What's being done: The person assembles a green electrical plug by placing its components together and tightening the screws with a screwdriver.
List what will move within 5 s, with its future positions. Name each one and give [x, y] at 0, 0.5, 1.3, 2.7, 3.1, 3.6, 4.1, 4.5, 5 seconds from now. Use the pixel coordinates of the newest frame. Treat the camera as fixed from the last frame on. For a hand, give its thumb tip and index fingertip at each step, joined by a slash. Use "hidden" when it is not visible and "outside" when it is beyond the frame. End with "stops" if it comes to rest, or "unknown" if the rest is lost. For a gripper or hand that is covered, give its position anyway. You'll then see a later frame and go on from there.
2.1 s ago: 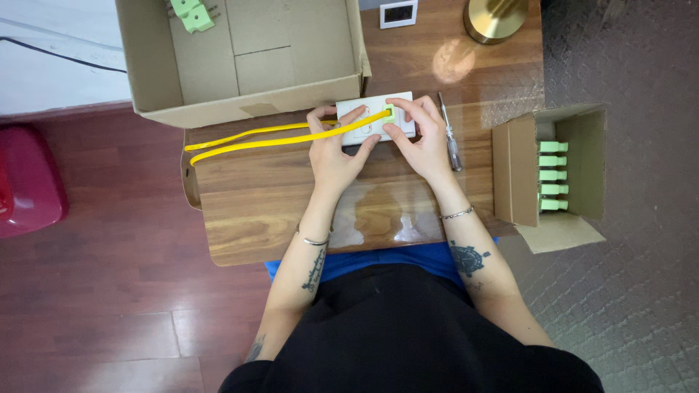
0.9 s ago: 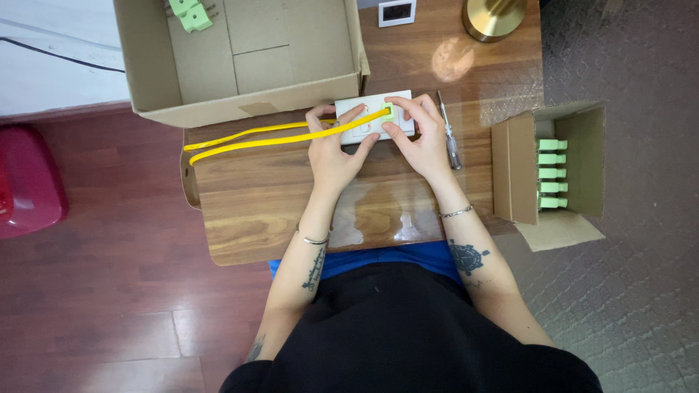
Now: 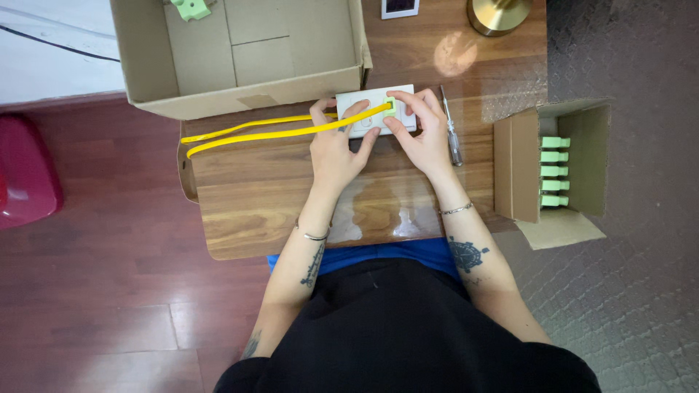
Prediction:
left hand: [381, 131]/[369, 103] [380, 129]/[368, 103] [380, 128]/[371, 103] [368, 121]/[351, 93] [374, 119]/[351, 93] [382, 123]/[356, 94] [387, 133]/[361, 95] stops

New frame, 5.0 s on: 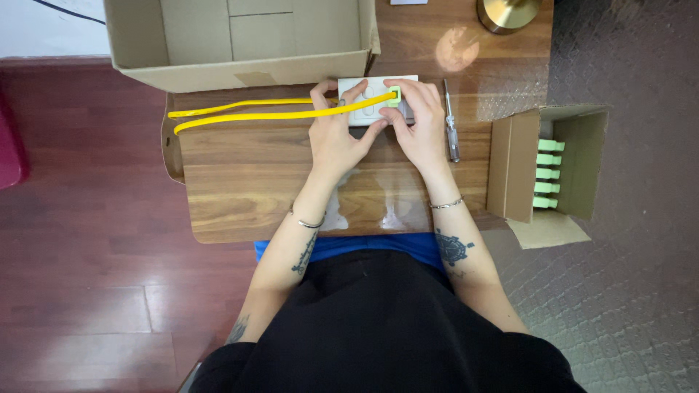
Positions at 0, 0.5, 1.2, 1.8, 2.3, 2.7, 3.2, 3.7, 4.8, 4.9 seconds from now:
green plug on a yellow cable: [394, 96] [396, 97] [399, 95] [391, 149] [390, 165] [387, 161] [384, 159] stops
clear-handled screwdriver: [451, 123] [451, 123] [451, 123] [451, 123] [451, 123] [451, 123] [448, 124] [460, 142] [405, 147] [403, 148]
left hand: [388, 122]/[366, 84] [386, 121]/[365, 82] [385, 122]/[365, 81] [386, 182]/[384, 178] [382, 169]/[384, 156] [390, 171]/[377, 160] [385, 166]/[381, 152] stops
right hand: [379, 106]/[386, 81] [386, 106]/[387, 89] [388, 107]/[389, 87] [381, 159]/[392, 138] [391, 175]/[390, 156] [439, 142]/[456, 129] [445, 140]/[459, 144] [455, 131]/[465, 136] [391, 139]/[419, 148] [388, 141]/[415, 148]

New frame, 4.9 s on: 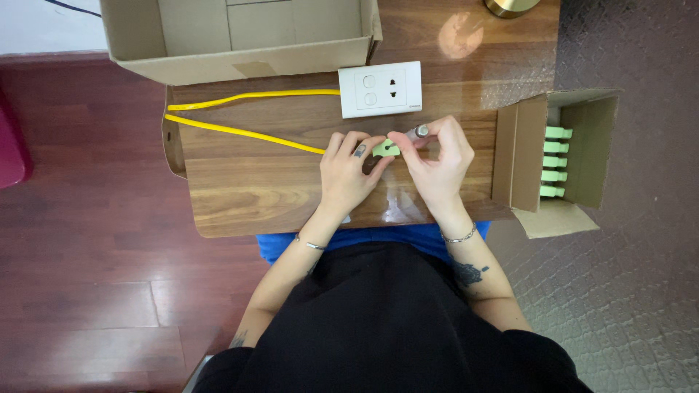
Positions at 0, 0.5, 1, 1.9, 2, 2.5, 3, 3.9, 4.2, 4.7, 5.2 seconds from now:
clear-handled screwdriver: [407, 138] [399, 142] [404, 146] [398, 148] [399, 149] [397, 143] [399, 153] [400, 144] stops
right hand: [392, 130]/[420, 137] [384, 141]/[398, 135] [401, 149]/[391, 135] [380, 163]/[392, 136] [380, 159]/[393, 145] [405, 145]/[381, 128] [385, 159]/[387, 149] [402, 146]/[390, 140] [397, 153]/[388, 122] [388, 150]/[387, 138] [389, 149]/[389, 132]

